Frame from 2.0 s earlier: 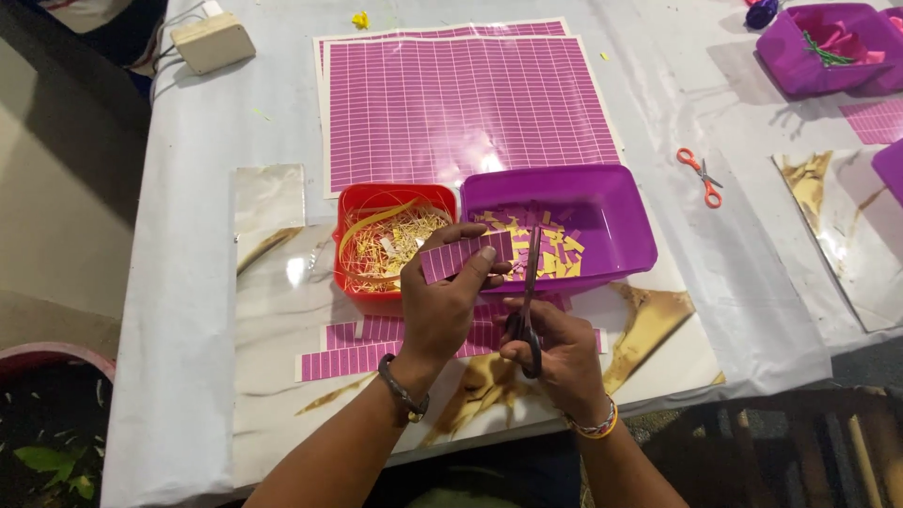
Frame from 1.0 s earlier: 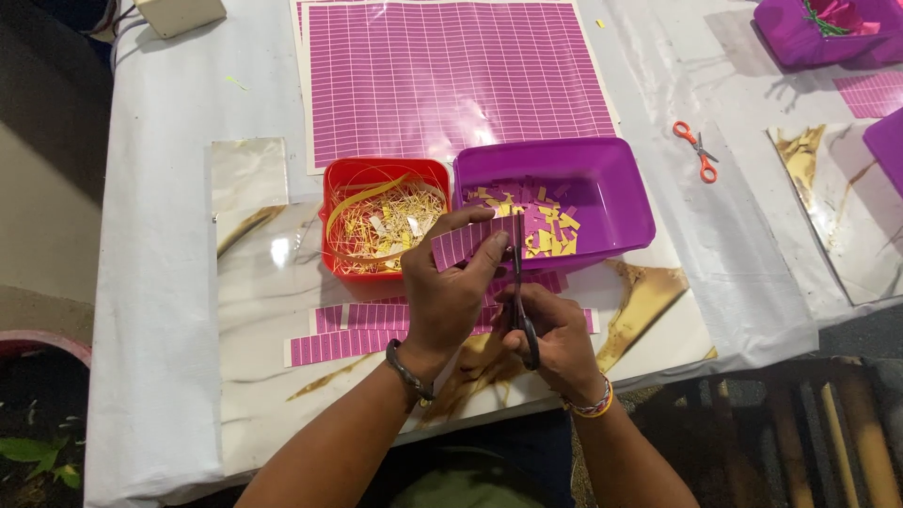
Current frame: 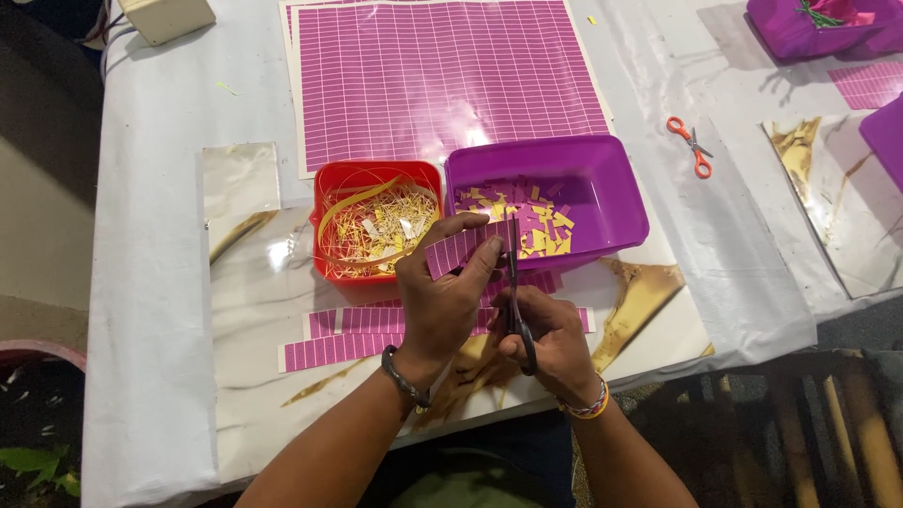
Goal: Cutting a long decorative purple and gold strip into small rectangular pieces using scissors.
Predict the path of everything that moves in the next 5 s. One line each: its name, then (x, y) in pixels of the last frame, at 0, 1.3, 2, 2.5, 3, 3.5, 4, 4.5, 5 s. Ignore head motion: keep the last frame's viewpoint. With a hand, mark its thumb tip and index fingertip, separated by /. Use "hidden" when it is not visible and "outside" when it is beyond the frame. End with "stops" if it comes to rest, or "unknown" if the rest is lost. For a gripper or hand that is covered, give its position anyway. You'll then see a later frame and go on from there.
black-handled scissors: (515, 303) (514, 302) (514, 301) (514, 301) (514, 301) (520, 289) (483, 298) (431, 296) (425, 296)
short purple and gold paper strip: (471, 247) (473, 249) (471, 248) (471, 248) (470, 248) (452, 241) (303, 248) (334, 242) (352, 247)
left hand: (496, 240)/(484, 216) (495, 239)/(482, 214) (495, 240)/(484, 215) (493, 239)/(483, 216) (493, 239)/(483, 214) (483, 237)/(476, 209) (350, 230)/(327, 202) (368, 226)/(351, 204) (380, 237)/(371, 218)
right hand: (489, 346)/(487, 309) (486, 346)/(491, 313) (482, 343)/(491, 314) (482, 343)/(491, 315) (482, 342)/(491, 315) (492, 326)/(500, 309) (456, 343)/(469, 311) (408, 345)/(411, 306) (411, 347)/(407, 317)

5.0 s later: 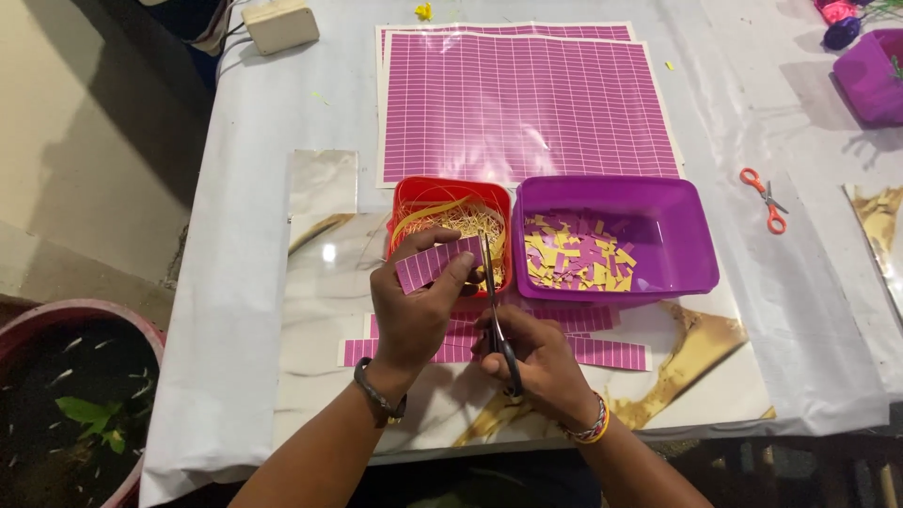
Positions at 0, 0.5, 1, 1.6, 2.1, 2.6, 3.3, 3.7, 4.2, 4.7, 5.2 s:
black-handled scissors: (495, 317) (493, 322) (494, 326) (495, 326) (495, 327) (497, 326) (561, 329) (605, 327) (583, 331) stops
short purple and gold paper strip: (439, 262) (440, 273) (442, 276) (442, 276) (442, 277) (443, 276) (471, 270) (555, 249) (558, 266) (563, 273) (563, 274)
left hand: (466, 256)/(460, 238) (467, 264)/(461, 248) (467, 262)/(459, 243) (467, 262)/(459, 244) (468, 262)/(457, 243) (467, 263)/(457, 244) (496, 256)/(488, 228) (581, 256)/(574, 226) (573, 263)/(570, 238) (579, 275)/(577, 252) (579, 276)/(577, 254)
right hand: (481, 365)/(472, 335) (474, 372)/(470, 339) (467, 374)/(467, 339) (468, 377)/(468, 341) (471, 378)/(471, 344) (468, 377)/(471, 345) (527, 375)/(533, 339) (580, 363)/(568, 321) (556, 366)/(554, 330) stops

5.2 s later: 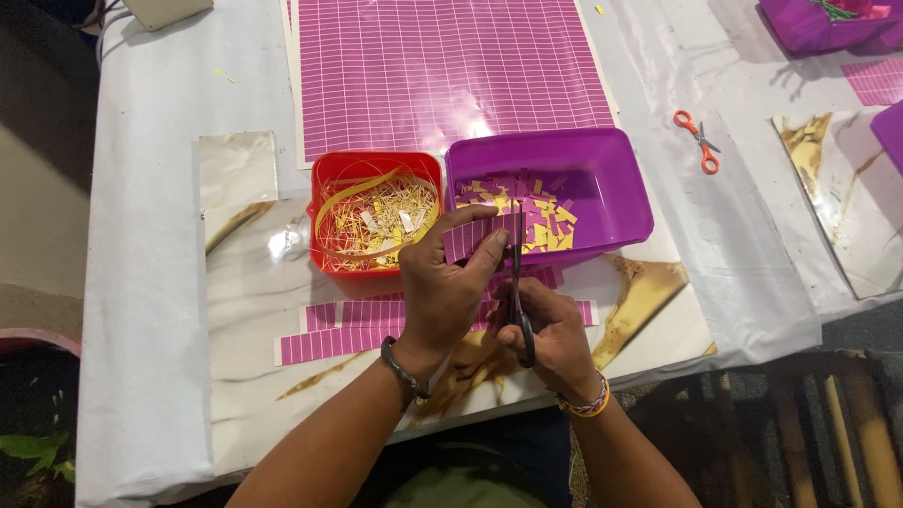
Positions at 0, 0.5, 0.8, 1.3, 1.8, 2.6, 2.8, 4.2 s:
black-handled scissors: (516, 294) (516, 295) (519, 295) (518, 295) (518, 296) (517, 295) (517, 295) (473, 302)
short purple and gold paper strip: (483, 236) (482, 237) (484, 238) (484, 238) (484, 239) (483, 238) (483, 238) (299, 232)
left hand: (500, 236)/(493, 213) (501, 238)/(495, 213) (501, 238)/(496, 214) (501, 239)/(495, 216) (503, 236)/(498, 213) (499, 236)/(494, 215) (500, 234)/(495, 213) (324, 221)/(307, 199)
right hand: (489, 332)/(490, 297) (488, 334)/(488, 301) (489, 335)/(490, 302) (489, 335)/(491, 306) (487, 336)/(493, 306) (487, 335)/(497, 312) (486, 336)/(497, 311) (448, 347)/(466, 310)

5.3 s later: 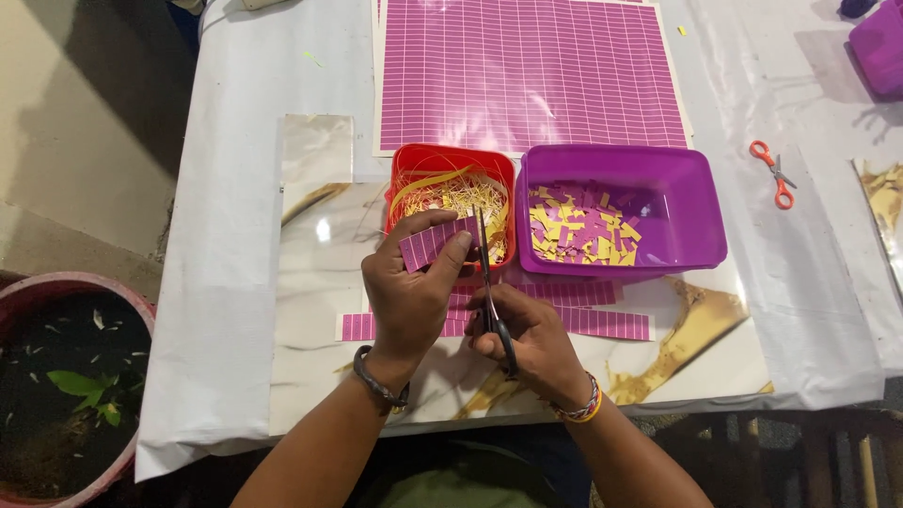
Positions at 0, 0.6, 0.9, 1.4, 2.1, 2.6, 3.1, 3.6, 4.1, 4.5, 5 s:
black-handled scissors: (490, 298) (489, 300) (489, 299) (490, 300) (490, 300) (490, 300) (491, 299) (492, 299) (501, 300) (595, 301) (608, 301)
short purple and gold paper strip: (439, 243) (440, 246) (442, 245) (443, 246) (442, 246) (441, 245) (442, 246) (442, 246) (421, 236) (533, 225) (561, 221)
left hand: (465, 233)/(457, 213) (463, 234)/(455, 215) (465, 236)/(456, 218) (462, 236)/(454, 217) (466, 237)/(455, 216) (465, 236)/(454, 215) (464, 236)/(453, 217) (464, 235)/(453, 216) (451, 228)/(434, 208) (559, 227)/(547, 198) (581, 223)/(575, 196)
right hand: (463, 345)/(461, 307) (461, 348)/(460, 311) (462, 347)/(462, 312) (465, 346)/(464, 311) (464, 348)/(464, 314) (463, 352)/(463, 317) (463, 350)/(465, 319) (466, 347)/(471, 320) (482, 347)/(480, 309) (570, 348)/(561, 304) (580, 343)/(570, 300)

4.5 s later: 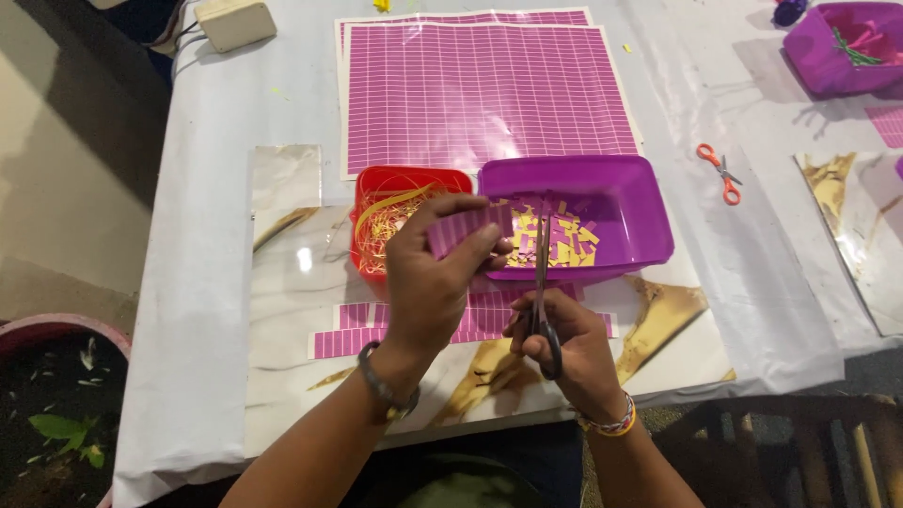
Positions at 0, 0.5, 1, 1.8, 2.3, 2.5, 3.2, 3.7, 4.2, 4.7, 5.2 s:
short purple and gold paper strip: (470, 230) (504, 226) (521, 240) (525, 245) stops
left hand: (493, 230)/(481, 205) (522, 227)/(515, 203) (541, 242)/(532, 221) stops
right hand: (517, 343)/(512, 304) (528, 339)/(523, 301) (524, 336)/(523, 304) (525, 336)/(526, 310) (528, 336)/(528, 312) (526, 336)/(529, 313) (522, 340)/(525, 318) stops

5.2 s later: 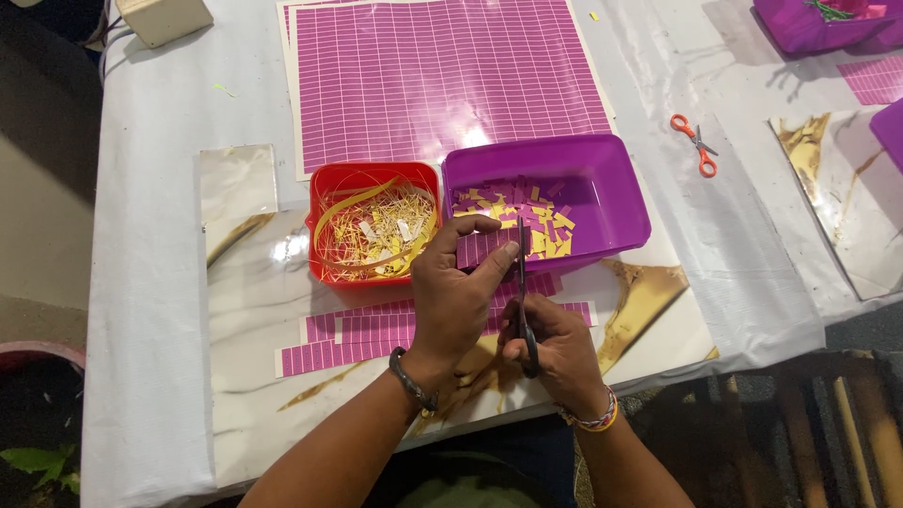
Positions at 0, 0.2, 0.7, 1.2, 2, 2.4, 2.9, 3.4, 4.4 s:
black-handled scissors: (522, 302) (523, 301) (490, 306) (426, 302) (410, 311) stops
short purple and gold paper strip: (492, 247) (489, 247) (332, 229) (322, 243) (347, 256) (352, 262) stops
left hand: (510, 247)/(496, 225) (510, 247)/(496, 224) (365, 220)/(342, 199) (349, 236)/(325, 213) (363, 244)/(352, 229) (369, 250)/(357, 236) stops
right hand: (492, 348)/(500, 320) (495, 344)/(503, 318) (475, 347)/(489, 319) (405, 365)/(409, 319) (389, 360)/(390, 321) (388, 362)/(390, 323) stops

